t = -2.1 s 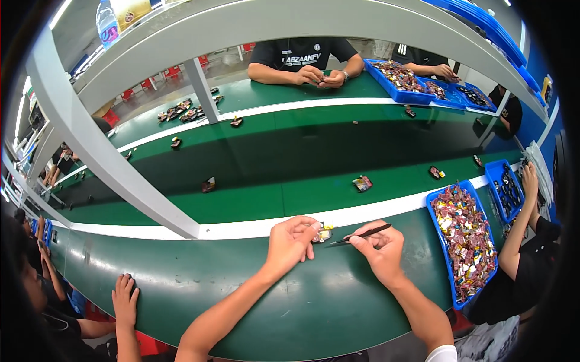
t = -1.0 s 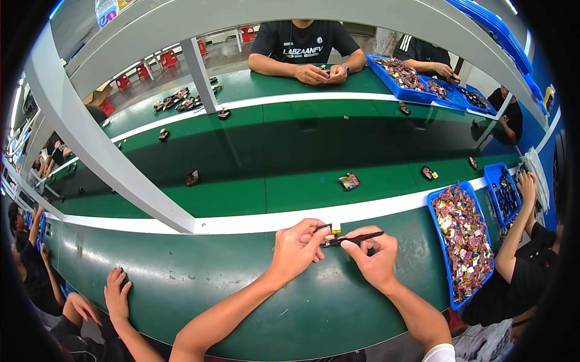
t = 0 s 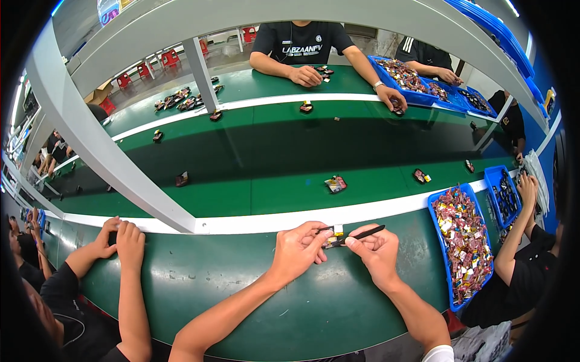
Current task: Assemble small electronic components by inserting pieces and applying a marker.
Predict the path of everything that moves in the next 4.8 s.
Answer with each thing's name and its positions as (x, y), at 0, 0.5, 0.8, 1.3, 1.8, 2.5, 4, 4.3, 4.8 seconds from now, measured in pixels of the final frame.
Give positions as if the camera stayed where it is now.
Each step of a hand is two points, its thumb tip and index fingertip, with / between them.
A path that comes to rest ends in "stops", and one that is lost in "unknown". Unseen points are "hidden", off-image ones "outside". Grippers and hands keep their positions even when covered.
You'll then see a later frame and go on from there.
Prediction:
black tweezers: (357, 236) (363, 236) (363, 239) (361, 239) (360, 243) (359, 244) (360, 251) stops
right hand: (349, 240)/(353, 234) (352, 239)/(355, 234) (351, 242)/(355, 237) (349, 244)/(354, 240) (346, 246)/(350, 245) (345, 247)/(350, 243) (343, 249)/(348, 248) stops

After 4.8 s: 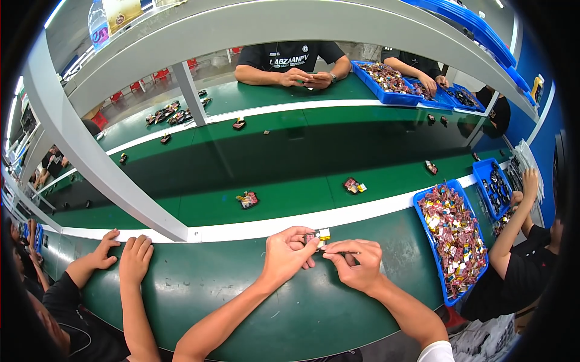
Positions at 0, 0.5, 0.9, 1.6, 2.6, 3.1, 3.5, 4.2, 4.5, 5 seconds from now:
black tweezers: (343, 252) (338, 255) (332, 256) (335, 262) (340, 252) (348, 239) (342, 243) (339, 244) (342, 239) (348, 238)
small black electronic module with battery: (318, 240) (313, 251) (290, 263) (294, 271) (311, 246) (255, 194) stops
small black electronic module with battery: (247, 199) (247, 199) (247, 199) (247, 199) (247, 199) (247, 199) (231, 200) (211, 201) (273, 218) (321, 237)
left hand: (317, 239)/(314, 235) (317, 238)/(315, 239) (315, 240)/(312, 244) (312, 240)/(313, 246) (316, 242)/(316, 238) (248, 180)/(229, 176) (208, 198)/(205, 209) (203, 193)/(205, 197) (259, 209)/(263, 210) (310, 234)/(310, 228)
right hand: (329, 252)/(332, 252) (328, 255)/(331, 256) (329, 257)/(332, 259) (328, 259)/(327, 262) (333, 250)/(335, 250) (341, 242)/(344, 239) (334, 245)/(337, 239) (333, 247)/(335, 242) (335, 245)/(339, 240) (339, 243)/(344, 236)

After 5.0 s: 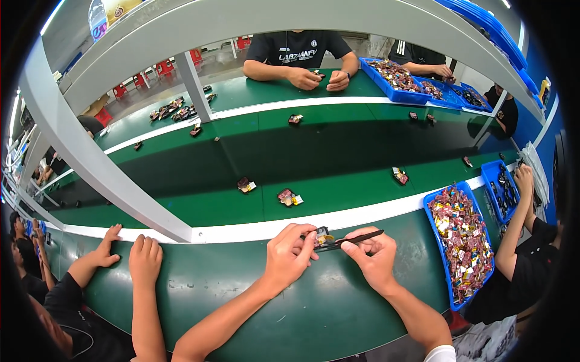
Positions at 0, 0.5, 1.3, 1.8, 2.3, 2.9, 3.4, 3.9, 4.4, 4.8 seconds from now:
black tweezers: (353, 240) (353, 241) (358, 241) (358, 247) (359, 251) (356, 249) (354, 258) (354, 254) (357, 244) (359, 242)
small black electronic module with battery: (324, 239) (326, 238) (331, 241) (332, 242) (332, 243) (329, 243) (327, 241) (324, 243) (266, 166) (239, 193)
small black electronic module with battery: (400, 176) (400, 176) (400, 176) (400, 176) (400, 176) (400, 176) (400, 176) (400, 176) (400, 176) (372, 180)
left hand: (314, 235)/(314, 228) (317, 239)/(322, 226) (320, 238)/(327, 235) (322, 241)/(329, 235) (322, 240)/(330, 235) (319, 240)/(328, 235) (323, 244)/(327, 234) (323, 234)/(324, 228) (278, 173)/(274, 175) (341, 181)/(335, 189)
right hand: (344, 244)/(349, 237) (344, 244)/(348, 238) (346, 245)/(350, 241) (345, 248)/(348, 247) (344, 251)/(347, 251) (343, 252)/(348, 250) (341, 255)/(342, 256) (343, 251)/(346, 251) (346, 244)/(351, 240) (347, 243)/(352, 238)

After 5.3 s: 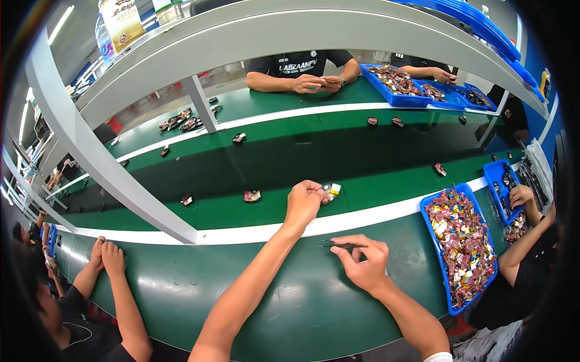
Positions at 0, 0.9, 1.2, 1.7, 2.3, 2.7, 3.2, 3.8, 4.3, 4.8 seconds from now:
black tweezers: (344, 245) (346, 244) (349, 242) (349, 241) (346, 247) (345, 249) (344, 250) (343, 252) (341, 255) (342, 262)
small black electronic module with battery: (330, 192) (307, 242) (308, 244) (308, 244) (310, 245) (310, 245) (311, 246) stops
left hand: (320, 190)/(320, 191) (311, 242)/(314, 235) (313, 245)/(316, 236) (312, 245)/(316, 235) (311, 243)/(321, 237) stops
right hand: (336, 247)/(340, 244) (337, 247)/(341, 242) (338, 246)/(342, 242) (338, 247)/(341, 241) (335, 251)/(338, 246) (333, 251)/(337, 247) (333, 252)/(336, 248) (331, 254)/(335, 249) (329, 257)/(333, 254) (329, 259)/(330, 261)

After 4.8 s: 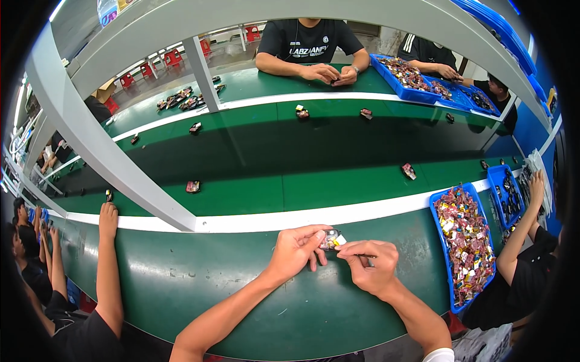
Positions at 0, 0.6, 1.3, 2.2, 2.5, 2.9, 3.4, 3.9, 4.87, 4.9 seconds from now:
black tweezers: (357, 255) (354, 252) (344, 251) (345, 245) (356, 240) (355, 240) (355, 240) (357, 238) (356, 247) (356, 247)
small black electronic module with battery: (332, 240) (307, 216) (238, 181) stops
small black electronic module with battery: (409, 171) (409, 171) (409, 171) (342, 192) (302, 233) (314, 242) (324, 243) (323, 244) (320, 248) (320, 249)
left hand: (323, 233)/(332, 230) (305, 212)/(308, 209) (341, 161)/(340, 158) (338, 181)/(337, 184) (308, 217)/(311, 219) (312, 232)/(316, 228) (317, 238)/(318, 231) (320, 241)/(322, 233) (318, 239)/(327, 233) (318, 239)/(327, 233)
right hand: (344, 251)/(346, 254) (344, 248)/(347, 249) (336, 249)/(338, 249) (339, 247)/(343, 244) (347, 243)/(353, 241) (347, 244)/(352, 237) (344, 244)/(348, 238) (347, 242)/(350, 236) (342, 249)/(347, 245) (342, 250)/(347, 246)

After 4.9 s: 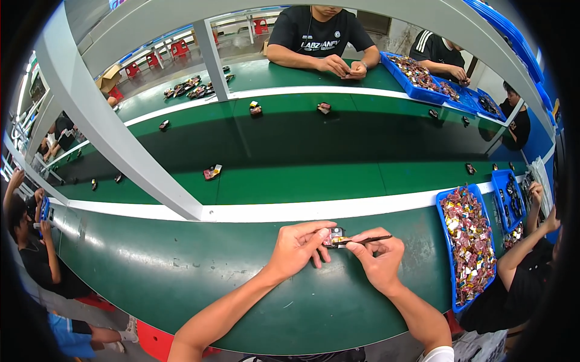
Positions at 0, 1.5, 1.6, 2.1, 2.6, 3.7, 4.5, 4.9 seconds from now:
black tweezers: (364, 241) (356, 265) (355, 266) (357, 240) (364, 232) stops
small black electronic module with battery: (335, 238) (336, 239) (335, 240) (295, 172) (255, 175) stops
left hand: (326, 231)/(335, 226) (330, 234)/(334, 228) (329, 235)/(333, 229) (291, 166)/(292, 164) (302, 204)/(304, 201) (333, 240)/(334, 239) stops
right hand: (350, 243)/(355, 239) (348, 257)/(344, 258) (348, 258)/(343, 259) (350, 239)/(356, 237) (354, 235)/(359, 232) (359, 232)/(363, 228) (355, 235)/(358, 231) (354, 237)/(358, 232)

